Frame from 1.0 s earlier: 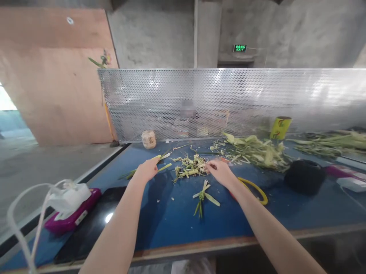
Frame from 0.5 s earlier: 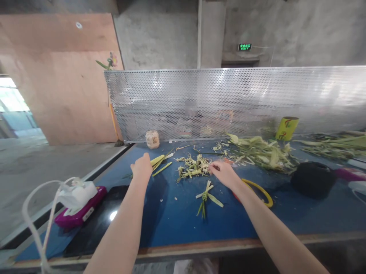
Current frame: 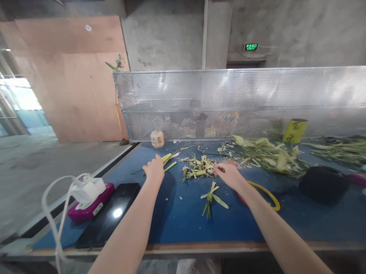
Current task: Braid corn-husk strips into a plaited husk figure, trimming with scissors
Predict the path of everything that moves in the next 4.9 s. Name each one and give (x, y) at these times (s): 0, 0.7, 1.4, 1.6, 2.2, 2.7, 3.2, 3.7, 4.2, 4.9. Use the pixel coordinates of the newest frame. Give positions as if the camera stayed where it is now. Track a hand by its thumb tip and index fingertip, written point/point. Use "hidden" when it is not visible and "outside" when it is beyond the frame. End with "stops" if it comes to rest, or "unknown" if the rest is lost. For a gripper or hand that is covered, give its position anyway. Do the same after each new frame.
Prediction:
pale green corn-husk strip: (170, 166) (197, 160) (215, 168) (213, 166) (212, 175) (215, 180) (211, 184) (210, 186) stops
left hand: (159, 165)/(159, 157) (193, 166)/(189, 154) (213, 172)/(208, 157) (211, 166)/(204, 153) (208, 165)/(199, 151) (211, 166)/(197, 146) (211, 168)/(199, 146) (209, 166)/(189, 144) (209, 168)/(195, 144) (211, 167)/(199, 146)

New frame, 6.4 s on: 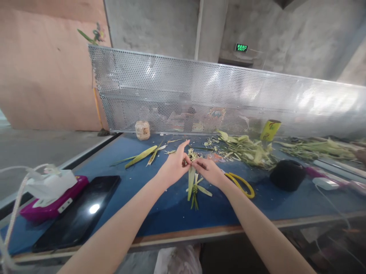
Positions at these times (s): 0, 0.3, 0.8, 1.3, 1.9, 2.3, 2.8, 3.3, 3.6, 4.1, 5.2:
left hand: (190, 164)/(190, 141) (192, 164)/(187, 138) (195, 166)/(181, 142) (194, 165)/(184, 143) (192, 164)/(192, 140) (192, 164)/(197, 142) (194, 163)/(191, 138) (194, 169)/(188, 152) (193, 167)/(189, 148) (192, 166)/(190, 148) (195, 165)/(193, 147)

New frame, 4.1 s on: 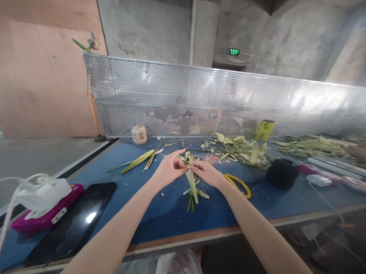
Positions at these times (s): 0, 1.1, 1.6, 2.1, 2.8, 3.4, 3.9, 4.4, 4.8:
left hand: (189, 170)/(186, 151) (191, 168)/(189, 150) (193, 170)/(190, 154) (192, 169)/(189, 160) (191, 170)/(188, 157) (191, 167)/(186, 152) (190, 171)/(186, 152) (192, 171)/(189, 156) (189, 172)/(189, 156)

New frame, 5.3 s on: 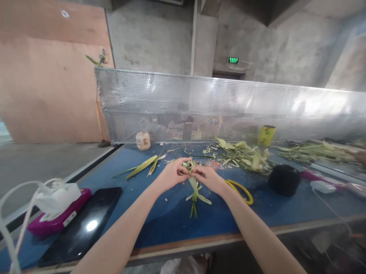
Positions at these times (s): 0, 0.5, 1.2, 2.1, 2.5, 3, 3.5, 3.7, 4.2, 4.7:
pale green corn-husk strip: (193, 183) (189, 168) (186, 168) (172, 149) (179, 150) (184, 153) (182, 155) (185, 153) (177, 157) (175, 157)
red and yellow scissors: (238, 190) (222, 186) (223, 186) (197, 181) (186, 182) (188, 180) (188, 181) (188, 181) (191, 181) (220, 187)
left hand: (190, 177)/(192, 161) (184, 164)/(163, 144) (180, 165)/(168, 146) (169, 154)/(168, 155) (172, 155)/(170, 154) (177, 157)/(168, 155) stops
right hand: (192, 174)/(194, 178) (232, 189)/(227, 189) (228, 190)/(232, 183) (190, 183)/(201, 177) (180, 185)/(193, 176) (183, 183)/(194, 177) (185, 184)/(194, 178) (186, 184)/(193, 180) (187, 181)/(196, 182) (222, 184)/(228, 185)

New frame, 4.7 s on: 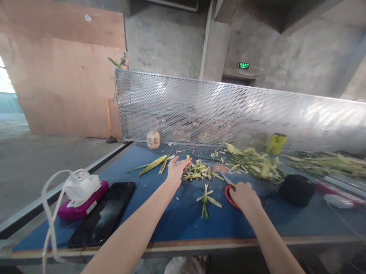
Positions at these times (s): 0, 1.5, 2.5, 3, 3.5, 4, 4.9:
pale green corn-husk strip: (188, 158) (191, 161) (202, 167) (208, 162) (203, 164) (203, 164) (201, 166)
plaited corn-husk figure: (205, 199) (205, 199) (205, 199) (204, 193) (200, 172) stops
left hand: (190, 158)/(180, 156) (194, 163)/(184, 155) (202, 174)/(190, 153) (210, 188)/(207, 162) (202, 169)/(202, 155) (205, 171)/(202, 153) (204, 170)/(193, 153)
right hand: (233, 188)/(238, 190) (216, 165)/(215, 165) (205, 169)/(203, 169) (209, 163)/(208, 163) (206, 163)/(204, 164) (205, 165)/(204, 165) (203, 165)/(203, 166)

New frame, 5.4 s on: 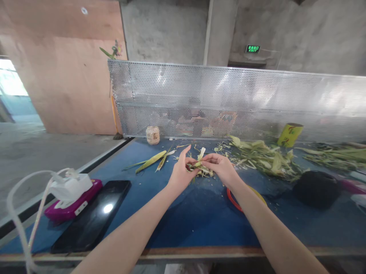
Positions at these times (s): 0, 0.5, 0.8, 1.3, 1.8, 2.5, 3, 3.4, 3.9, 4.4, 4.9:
left hand: (199, 169)/(191, 147) (203, 168)/(186, 147) (201, 163)/(187, 150) (199, 161)/(183, 146) (196, 165)/(187, 141) (197, 161)/(176, 149) (193, 160)/(179, 150) (190, 160)/(175, 153) (193, 161)/(179, 154) stops
right hand: (200, 163)/(203, 161) (201, 165)/(204, 165) (201, 165)/(204, 165) (200, 163)/(202, 160) (198, 164)/(201, 164) (200, 160)/(201, 162) (203, 158)/(200, 160) (192, 168)/(196, 161) (196, 165)/(198, 162) stops

